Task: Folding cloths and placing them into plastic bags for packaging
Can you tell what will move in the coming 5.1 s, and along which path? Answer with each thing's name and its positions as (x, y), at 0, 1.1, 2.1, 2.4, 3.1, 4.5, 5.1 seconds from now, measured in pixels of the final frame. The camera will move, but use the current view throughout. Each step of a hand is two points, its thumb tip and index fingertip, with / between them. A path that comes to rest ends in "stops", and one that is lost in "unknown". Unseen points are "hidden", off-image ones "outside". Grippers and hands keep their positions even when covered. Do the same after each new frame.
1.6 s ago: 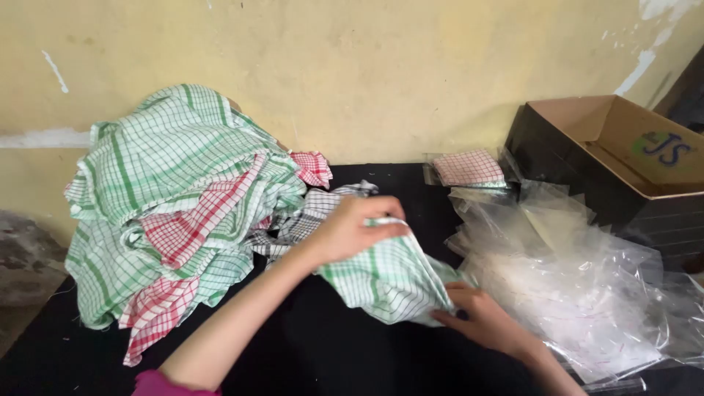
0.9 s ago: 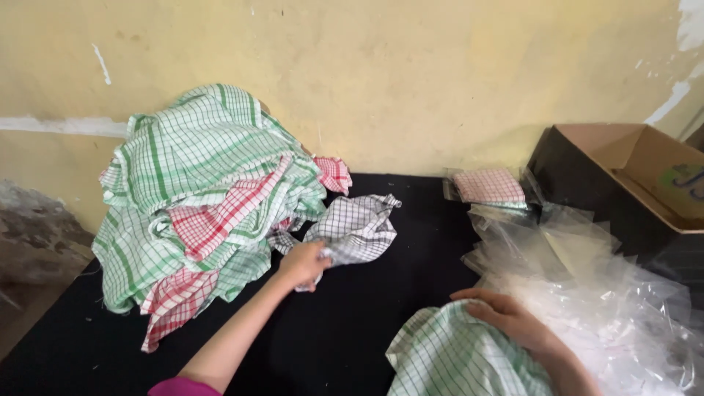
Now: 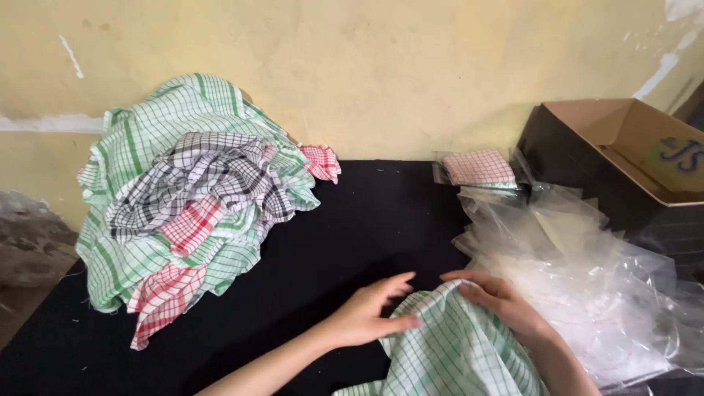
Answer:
green and white checked cloth: (456, 346) (412, 290) (402, 272) (395, 257) (392, 275) (384, 290) (382, 298)
left hand: (416, 325)/(414, 275) (224, 198)/(235, 179) (353, 361)/(361, 339) (308, 308)/(327, 292) (261, 305)/(270, 289) (259, 283)/(265, 300) (269, 323)/(274, 315)
right hand: (462, 285)/(442, 281) (538, 254)/(524, 228) (423, 381)/(426, 367) (476, 338)/(464, 320) (553, 317)/(535, 311) (515, 336)/(516, 306) (519, 357)/(507, 338)

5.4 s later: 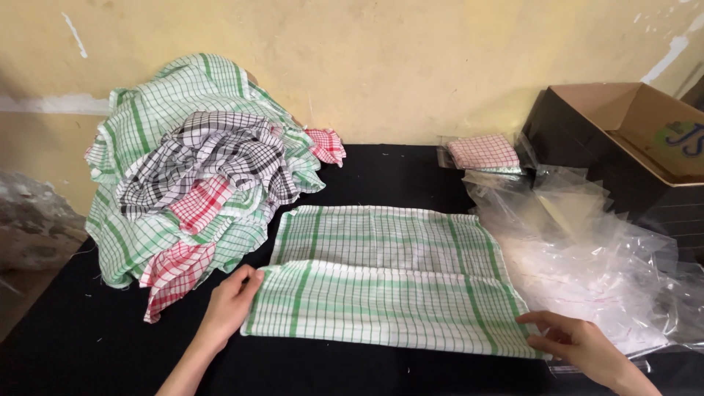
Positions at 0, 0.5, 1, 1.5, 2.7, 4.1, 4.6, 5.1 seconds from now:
green and white checked cloth: (387, 280) (389, 284) (387, 283) (385, 285) (380, 252) (350, 257) (357, 254) (345, 255)
left hand: (260, 273)/(256, 293) (270, 269)/(270, 262) (288, 279)/(278, 279) (299, 219)/(288, 195) (267, 262)/(270, 258) (276, 239)/(277, 234) (304, 238)/(308, 226) (384, 241)/(380, 236)
right hand: (528, 342)/(516, 325) (517, 296)/(508, 282) (482, 287)/(481, 289) (465, 226)/(460, 213) (490, 267)/(491, 263) (402, 250)/(410, 237) (370, 280)/(382, 237) (428, 241)/(419, 232)

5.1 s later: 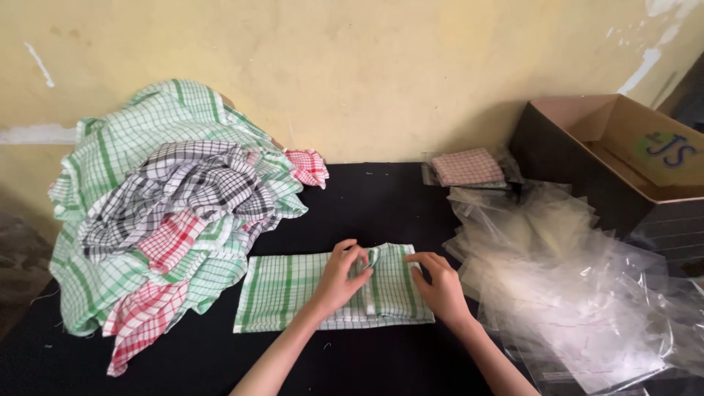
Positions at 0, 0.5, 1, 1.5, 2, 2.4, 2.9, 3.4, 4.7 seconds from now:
green and white checked cloth: (330, 288) (328, 289) (326, 290) (325, 288) (334, 293) (317, 295) (308, 294) (306, 295) (342, 295)
left hand: (370, 271)/(366, 267) (368, 279)/(374, 274) (368, 284)/(372, 257) (372, 294)/(366, 261) (363, 275)/(363, 264) (335, 251)/(339, 249) (317, 261)/(295, 245) (303, 256)/(302, 256) (322, 278)/(319, 261)
right hand: (415, 269)/(406, 260) (386, 293)/(391, 271) (378, 302)/(387, 268) (390, 292)/(396, 261) (410, 305)/(426, 300) (359, 315)/(356, 297) (349, 334)/(335, 310) (359, 328)/(348, 316) (373, 294)/(375, 285)

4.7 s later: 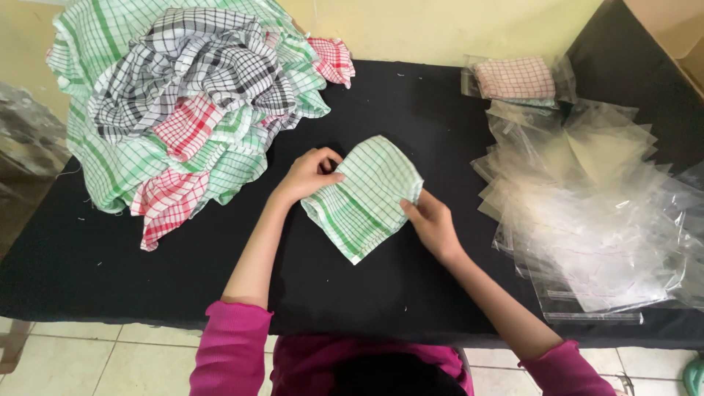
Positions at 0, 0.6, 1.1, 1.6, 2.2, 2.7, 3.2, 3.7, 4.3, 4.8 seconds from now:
green and white checked cloth: (363, 198) (325, 227) (338, 217) (396, 198) (396, 199) (397, 200) (397, 200) (394, 198) (409, 196) (408, 197)
clear plastic bag: hidden hidden hidden hidden (555, 167) (430, 155) (390, 207) (363, 135) (350, 132) (351, 133)
left hand: (343, 180)/(340, 163) (317, 195)/(325, 175) (334, 184)/(332, 172) (363, 190)/(360, 156) (361, 178)/(363, 167) (344, 136)/(384, 174) (381, 207)/(392, 210) (356, 150)/(363, 145) (343, 141)/(350, 135) (345, 142)/(350, 137)
right hand: (396, 200)/(397, 192) (365, 252)/(343, 237) (374, 232)/(379, 194) (464, 167)/(472, 150) (535, 180)/(543, 173) (466, 178)/(453, 168) (420, 206)/(404, 203) (415, 203)/(440, 160) (406, 233)/(416, 198) (414, 227)/(413, 177)

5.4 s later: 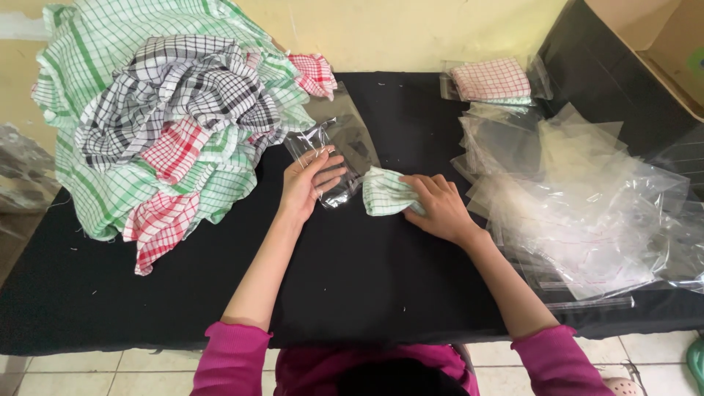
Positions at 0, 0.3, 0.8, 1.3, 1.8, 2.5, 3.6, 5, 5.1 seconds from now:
green and white checked cloth: (394, 194) (392, 198) (385, 205) (392, 187) (397, 179) (383, 163) (394, 171) (364, 162) (352, 156)
clear plastic bag: (332, 143) (333, 147) (339, 145) (353, 140) (366, 154) (358, 152) (389, 167) (371, 163) (361, 155)
left hand: (327, 152)/(332, 147) (325, 150)/(329, 145) (329, 153)/(333, 145) (363, 169)/(357, 146) (387, 188)/(368, 151) (349, 164)/(333, 140) (381, 185)/(370, 166) (338, 155)/(346, 155) (328, 150)/(337, 145)
right hand: (405, 214)/(406, 187) (403, 217)/(403, 190) (398, 209)/(386, 189) (404, 202)/(400, 181) (412, 199)/(406, 164) (427, 179)/(417, 162) (412, 182)/(406, 181) (457, 165)/(416, 164) (462, 164)/(419, 158)

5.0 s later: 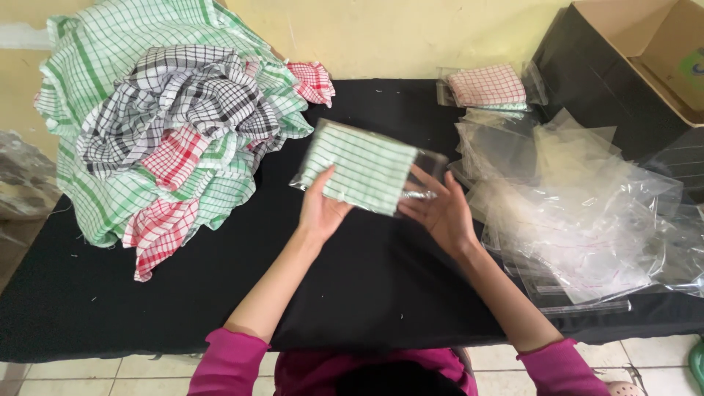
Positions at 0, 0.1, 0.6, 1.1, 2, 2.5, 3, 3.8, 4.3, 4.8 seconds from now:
green and white checked cloth: (360, 168) (348, 162) (376, 167) (387, 253) (372, 189) (381, 166) (526, 48) (501, 69) stops
clear plastic bag: (366, 169) (356, 162) (383, 168) (389, 245) (367, 178) (376, 159) (530, 46) (508, 65) stops
left hand: (335, 162)/(343, 161) (325, 157)/(334, 152) (298, 156)/(353, 153) (394, 211)/(388, 216) (338, 166)/(343, 171) (329, 158)/(338, 157) (367, 198)/(372, 184) (366, 202)/(369, 188) (281, 161)/(280, 141) (280, 136)/(285, 131)
right hand: (452, 171)/(412, 170) (457, 170)/(415, 164) (427, 187)/(424, 164) (413, 198)/(411, 181) (401, 206)/(403, 180) (413, 183)/(418, 159) (497, 71)/(519, 76) (392, 206)/(389, 178) (387, 215)/(380, 192) (387, 216)/(380, 192)

